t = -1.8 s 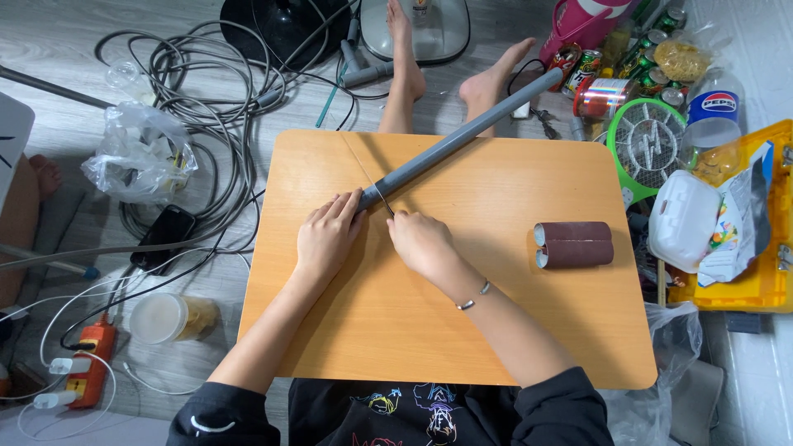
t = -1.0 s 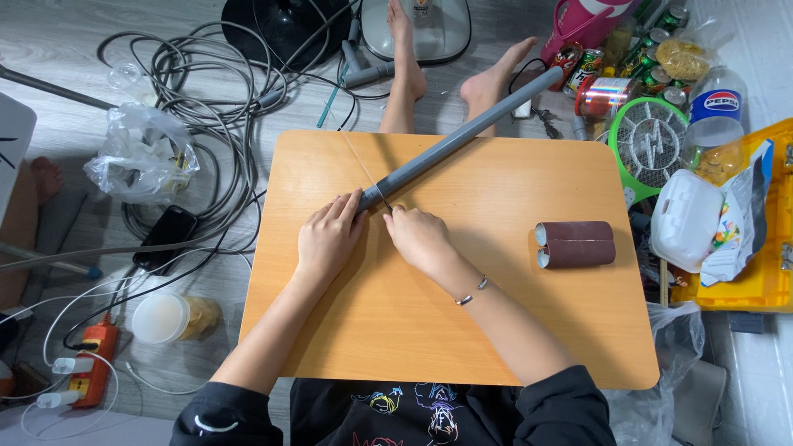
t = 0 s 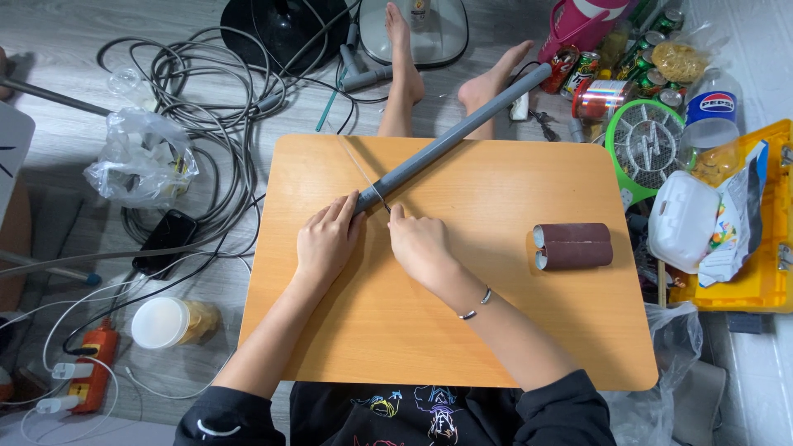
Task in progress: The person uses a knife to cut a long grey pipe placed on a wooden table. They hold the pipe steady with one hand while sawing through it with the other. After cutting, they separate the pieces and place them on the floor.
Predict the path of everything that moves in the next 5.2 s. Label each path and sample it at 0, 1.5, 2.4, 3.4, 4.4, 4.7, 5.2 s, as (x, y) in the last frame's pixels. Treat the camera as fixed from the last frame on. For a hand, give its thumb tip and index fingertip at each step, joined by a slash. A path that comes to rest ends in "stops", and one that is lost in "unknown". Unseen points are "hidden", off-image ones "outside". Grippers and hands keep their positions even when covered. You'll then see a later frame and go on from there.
long knife with black handle: (374, 188) (380, 197) (374, 188) (382, 203) (371, 182) (384, 206) (380, 205)
right hand: (394, 227)/(402, 216) (408, 243)/(411, 228) (390, 224)/(399, 210) (406, 249)/(405, 247) (389, 221)/(395, 213) (409, 256)/(409, 248) (408, 251)/(404, 244)

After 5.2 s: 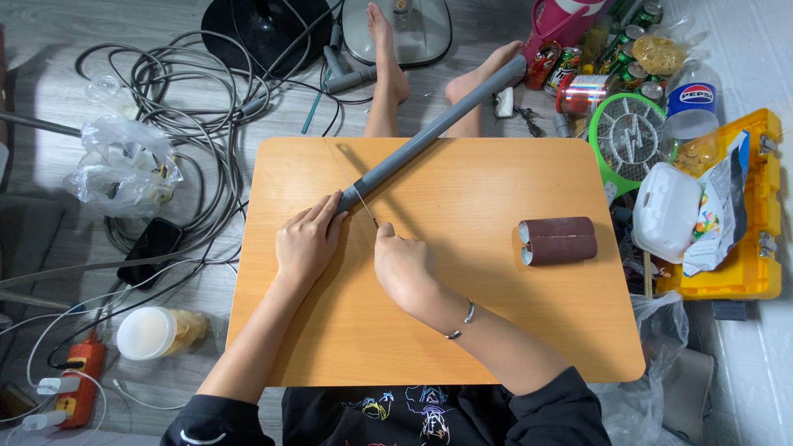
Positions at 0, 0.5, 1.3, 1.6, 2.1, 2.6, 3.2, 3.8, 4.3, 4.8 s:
long knife with black handle: (365, 206) (358, 193) (364, 204) (358, 190) (365, 204) (355, 182) (355, 182) (357, 183) (366, 203) (365, 201)
right hand: (395, 251)/(391, 244) (391, 240)/(386, 224) (389, 247)/(391, 246) (378, 226)/(385, 218) (393, 249)/(393, 246) (374, 220)/(384, 207) (377, 222)/(385, 211) (379, 221)/(385, 214) (391, 245)/(391, 240) (391, 242)/(390, 236)

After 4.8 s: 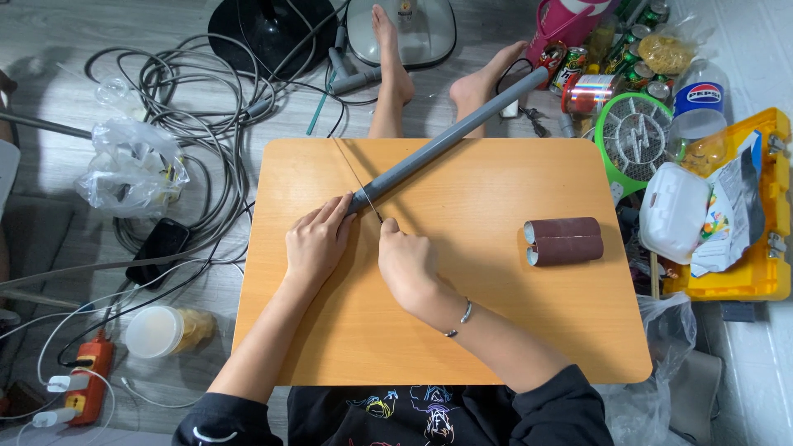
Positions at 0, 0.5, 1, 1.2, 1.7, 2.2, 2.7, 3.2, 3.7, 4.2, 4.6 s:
long knife with black handle: (370, 201) (364, 184) (371, 196) (362, 181) (376, 205) (370, 199) (372, 200) (369, 198) (367, 192) stops
right hand: (396, 242)/(395, 237) (385, 224)/(391, 218) (400, 240)/(396, 236) (382, 220)/(391, 210) (404, 251)/(402, 242) (394, 240)/(394, 234) (398, 243)/(393, 238) (398, 243)/(393, 236) (393, 236)/(392, 225) (380, 224)/(386, 213) (381, 226)/(387, 216)

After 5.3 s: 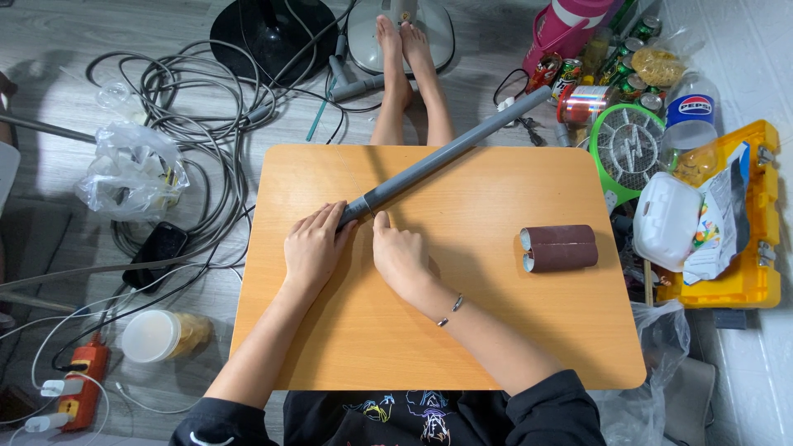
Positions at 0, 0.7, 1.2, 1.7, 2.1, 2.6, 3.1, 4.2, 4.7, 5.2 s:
long knife with black handle: (363, 193) (359, 189) (371, 212) (376, 214) (372, 206) (369, 201) (369, 201) (365, 196) (365, 195) (370, 205)
right hand: (380, 233)/(385, 226) (376, 226)/(386, 217) (392, 249)/(397, 246) (402, 257)/(403, 248) (389, 240)/(395, 236) (388, 239)/(396, 232) (384, 233)/(394, 232) (384, 233)/(394, 226) (383, 234)/(392, 234) (387, 240)/(391, 241)

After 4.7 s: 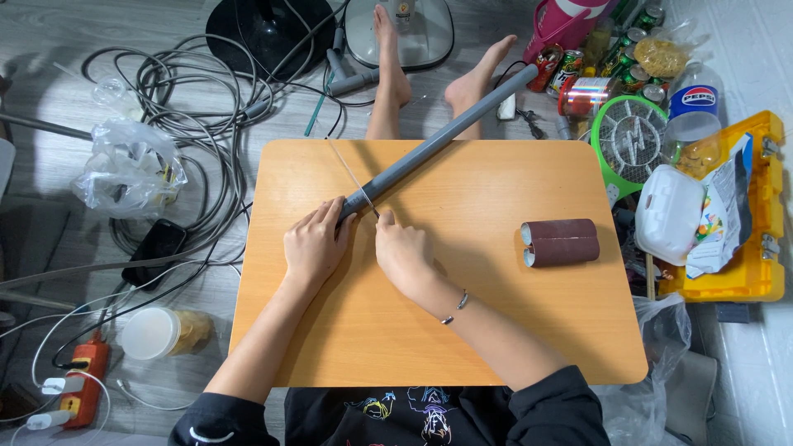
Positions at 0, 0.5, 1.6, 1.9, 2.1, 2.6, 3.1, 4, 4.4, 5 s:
long knife with black handle: (363, 191) (368, 200) (360, 185) (359, 185) (360, 185) (360, 184) (359, 179) stops
right hand: (382, 230)/(391, 230) (386, 236)/(390, 237) (375, 222)/(385, 216) (374, 221)/(384, 217) (375, 222)/(385, 217) (375, 221)/(386, 213) (373, 214)/(384, 207) (374, 215)/(384, 205) (379, 213)/(391, 213) (380, 212)/(391, 213)

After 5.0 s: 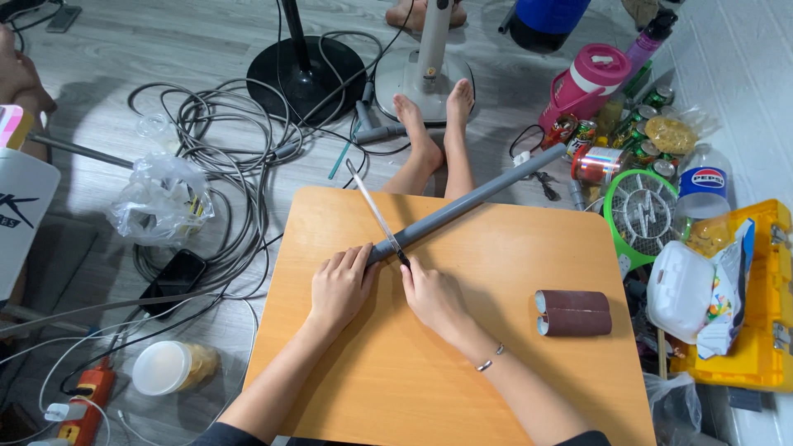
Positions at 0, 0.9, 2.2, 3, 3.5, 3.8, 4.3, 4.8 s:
long grey pipe: (460, 207) (455, 204) (460, 181) (465, 151) (463, 154) (454, 146) (459, 143) (461, 143)
long knife with black handle: (388, 232) (389, 224) (404, 190) (411, 161) (417, 190) (420, 201) (413, 208) (412, 215)
left hand: (375, 263)/(368, 246) (373, 265)/(366, 247) (376, 234)/(371, 218) (383, 202)/(378, 188) (387, 202)/(381, 186) (383, 197)/(375, 185) (384, 197)/(378, 184) (385, 198)/(382, 184)
right hand: (402, 270)/(412, 270) (403, 269)/(413, 276) (412, 235)/(408, 245) (418, 202)/(413, 214) (431, 222)/(437, 234) (439, 242)/(432, 232) (432, 256)/(433, 238) (429, 253)/(435, 254)

